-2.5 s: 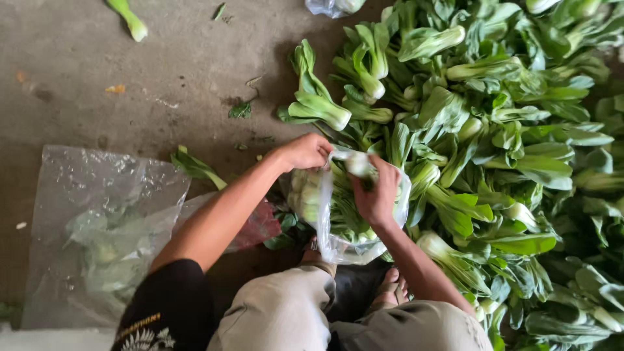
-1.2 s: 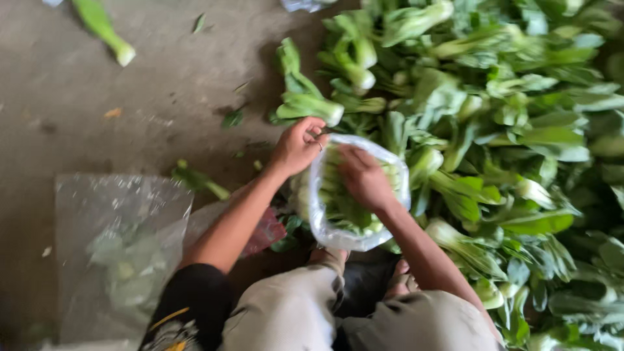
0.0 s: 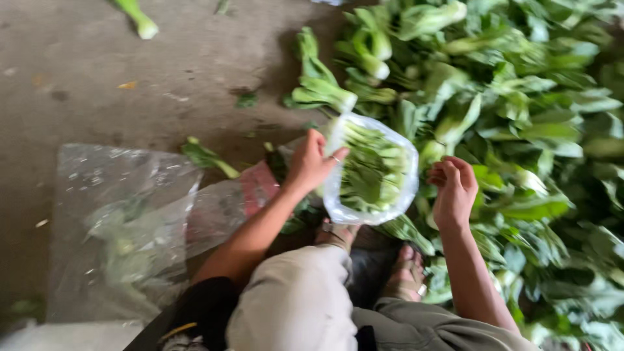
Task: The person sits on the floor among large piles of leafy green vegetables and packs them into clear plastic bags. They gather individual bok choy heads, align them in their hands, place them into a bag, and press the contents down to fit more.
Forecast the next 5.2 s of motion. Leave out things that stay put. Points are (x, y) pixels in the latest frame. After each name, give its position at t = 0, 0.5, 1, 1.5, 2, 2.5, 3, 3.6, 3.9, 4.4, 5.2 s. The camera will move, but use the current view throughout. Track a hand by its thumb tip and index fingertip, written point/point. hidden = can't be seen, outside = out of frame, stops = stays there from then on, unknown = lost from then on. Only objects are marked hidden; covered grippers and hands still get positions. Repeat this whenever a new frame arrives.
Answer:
clear plastic bag packed with bok choy: (369, 171) (363, 169) (376, 171) (376, 171) (376, 171) (376, 171) (364, 166) (356, 175) (361, 170) (361, 171) (363, 179)
small bok choy head: (405, 232) (405, 232) (405, 232) (393, 229) (400, 229) (445, 235) (390, 206) (367, 212) (372, 213) (376, 212) hidden
left hand: (344, 152)/(320, 146) (304, 131)/(305, 129) (384, 197)/(397, 183) (365, 229)/(366, 225) (376, 201)/(379, 197) (434, 242)/(477, 226) (370, 216)/(393, 189) (355, 222)/(364, 217) (361, 222)/(364, 216) (357, 219)/(362, 217) (314, 209)/(312, 219)
right hand: (449, 165)/(443, 161) (411, 166)/(406, 168) (416, 212)/(412, 214) (400, 236)/(402, 232) (409, 245)/(416, 236) (465, 206)/(441, 209) (375, 220)/(369, 227) (376, 230)/(371, 238) (383, 225)/(376, 232) (381, 216)/(377, 227) (339, 220)/(340, 211)

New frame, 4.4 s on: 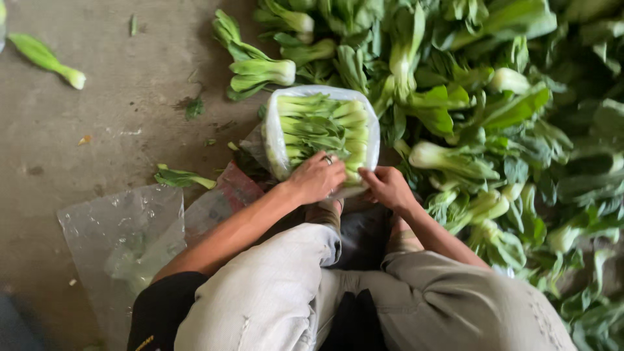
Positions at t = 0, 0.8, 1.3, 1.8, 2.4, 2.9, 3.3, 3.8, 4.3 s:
clear plastic bag packed with bok choy: (320, 137) (322, 144) (322, 144) (320, 141) (304, 134) (280, 164) (280, 169) (279, 170) (305, 125)
left hand: (336, 184)/(340, 180) (292, 189)/(294, 199) (287, 193)/(288, 203) (271, 174)/(256, 168) (239, 104)/(246, 105) (203, 161)/(209, 152) (187, 176)/(199, 171) (192, 181)/(200, 176) (254, 132)/(236, 122)
right hand: (362, 172)/(364, 184) (316, 192)/(313, 183) (306, 179)/(311, 175) (367, 111)/(378, 111) (365, 114)/(371, 112) (347, 215)/(335, 204) (338, 228)/(327, 219) (337, 232)/(328, 224) (363, 141)/(369, 135)

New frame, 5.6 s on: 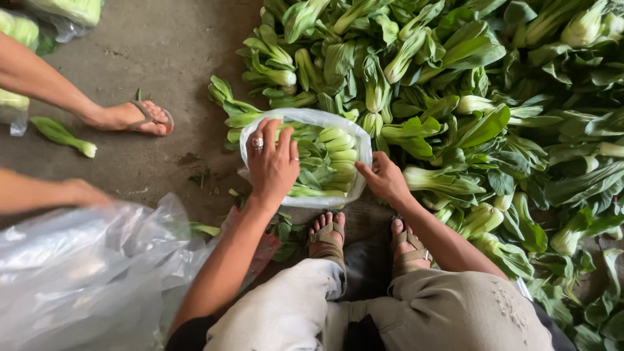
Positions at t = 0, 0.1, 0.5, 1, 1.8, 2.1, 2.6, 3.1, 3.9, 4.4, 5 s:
left hand: (291, 142)/(284, 130) (280, 143)/(263, 131) (266, 156)/(266, 147) (268, 141)/(264, 137) (326, 209)/(327, 197) (328, 209)/(329, 195) (341, 212)/(332, 200) (343, 207)/(342, 195) (352, 199)/(351, 187) (359, 165)/(369, 153) (288, 227)/(287, 229)
right hand: (358, 165)/(369, 159) (357, 165)/(371, 155) (374, 163)/(369, 159) (368, 154)/(380, 133) (353, 197)/(359, 184) (356, 196)/(356, 177) (360, 197)/(362, 172) (365, 203)/(372, 167) (359, 204)/(361, 170) (379, 165)/(396, 139) (391, 151)/(396, 141)

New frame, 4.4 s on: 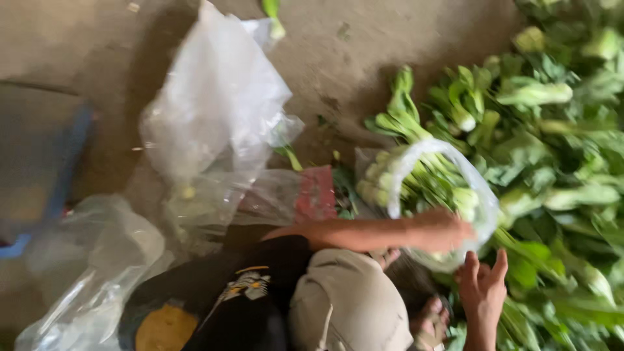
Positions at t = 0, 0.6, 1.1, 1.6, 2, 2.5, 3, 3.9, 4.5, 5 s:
left hand: (456, 241)/(472, 241) (342, 222)/(339, 223) (385, 249)/(384, 242) (386, 204)/(386, 197) (412, 182)/(413, 161) (317, 152)/(305, 133) (129, 265)/(100, 289) (382, 155)/(374, 130) (439, 168)/(461, 166) (449, 281)/(458, 284)
right hand: (470, 257)/(502, 253) (481, 256)/(489, 252) (462, 231)/(467, 229) (479, 293)/(477, 284) (450, 293)/(450, 283) (443, 294)/(443, 285) (442, 282)/(442, 277) (443, 279)/(444, 271) (517, 343)/(524, 334) (506, 277)/(517, 265)

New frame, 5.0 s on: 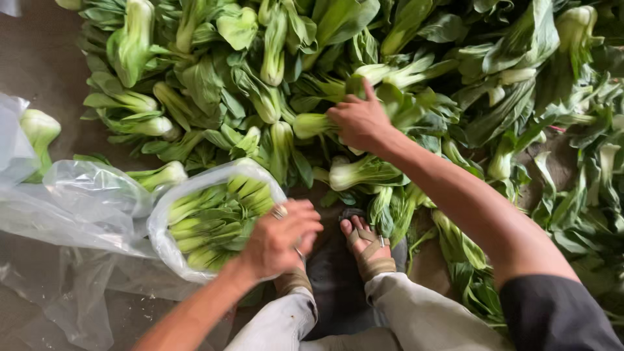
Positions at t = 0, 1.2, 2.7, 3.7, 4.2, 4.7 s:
small bok choy head: hidden hidden (308, 218) (307, 211) (303, 201) (328, 182)
plump bok choy head: hidden hidden hidden (372, 178) (357, 196) (350, 173)
left hand: (307, 234)/(312, 226) (311, 208)/(318, 202) (317, 204)/(313, 199) (329, 210)/(313, 177) (316, 205)/(309, 185) (373, 219)/(314, 160)
right hand: (337, 133)/(329, 115) (322, 52)/(309, 65) (371, 151)/(364, 132) (383, 175)/(385, 138) (340, 205)/(349, 182) (343, 193)/(346, 163)

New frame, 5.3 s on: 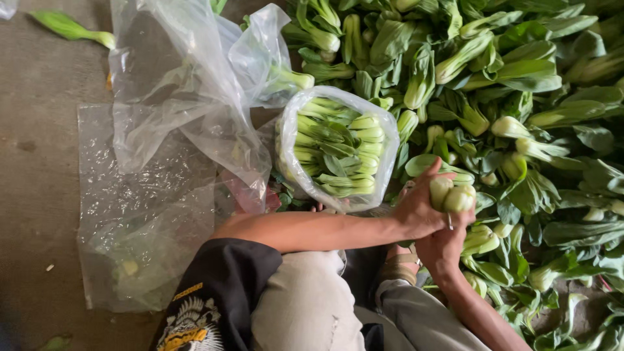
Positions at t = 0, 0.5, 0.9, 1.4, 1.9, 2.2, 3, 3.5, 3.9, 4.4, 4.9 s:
small bok choy head: (440, 192) (420, 177) (373, 109) (366, 147) (393, 198) (402, 200) (448, 191) (443, 179) (414, 156) (415, 149) (400, 138)
plump bok choy head: (459, 199) (436, 184) (380, 125) (368, 165) (393, 217) (398, 221) (431, 213) (422, 197) (390, 167) (397, 157) (378, 142)
leafy bok choy head: (441, 170) (441, 170) (441, 170) (441, 170) (457, 186) (442, 189) (418, 232) (412, 216) (379, 186) (386, 177) (364, 159)
left hand: (471, 221)/(444, 169) (448, 196)/(440, 175) (383, 139)/(376, 111) (380, 185)/(380, 150) (400, 234)/(418, 199) (410, 237)/(415, 192) (451, 256)/(447, 161) (444, 230)/(446, 160) (415, 196)/(418, 172) (419, 189)/(423, 150) (400, 171)/(411, 137)
right hand: (436, 209)/(445, 192) (404, 215)/(440, 180) (422, 236)/(423, 206) (452, 199)/(462, 178) (474, 199)/(497, 170) (436, 198)/(467, 168) (448, 219)/(464, 178) (462, 235)/(459, 174) (420, 230)/(447, 169) (386, 205)/(423, 170) (358, 230)/(386, 197)

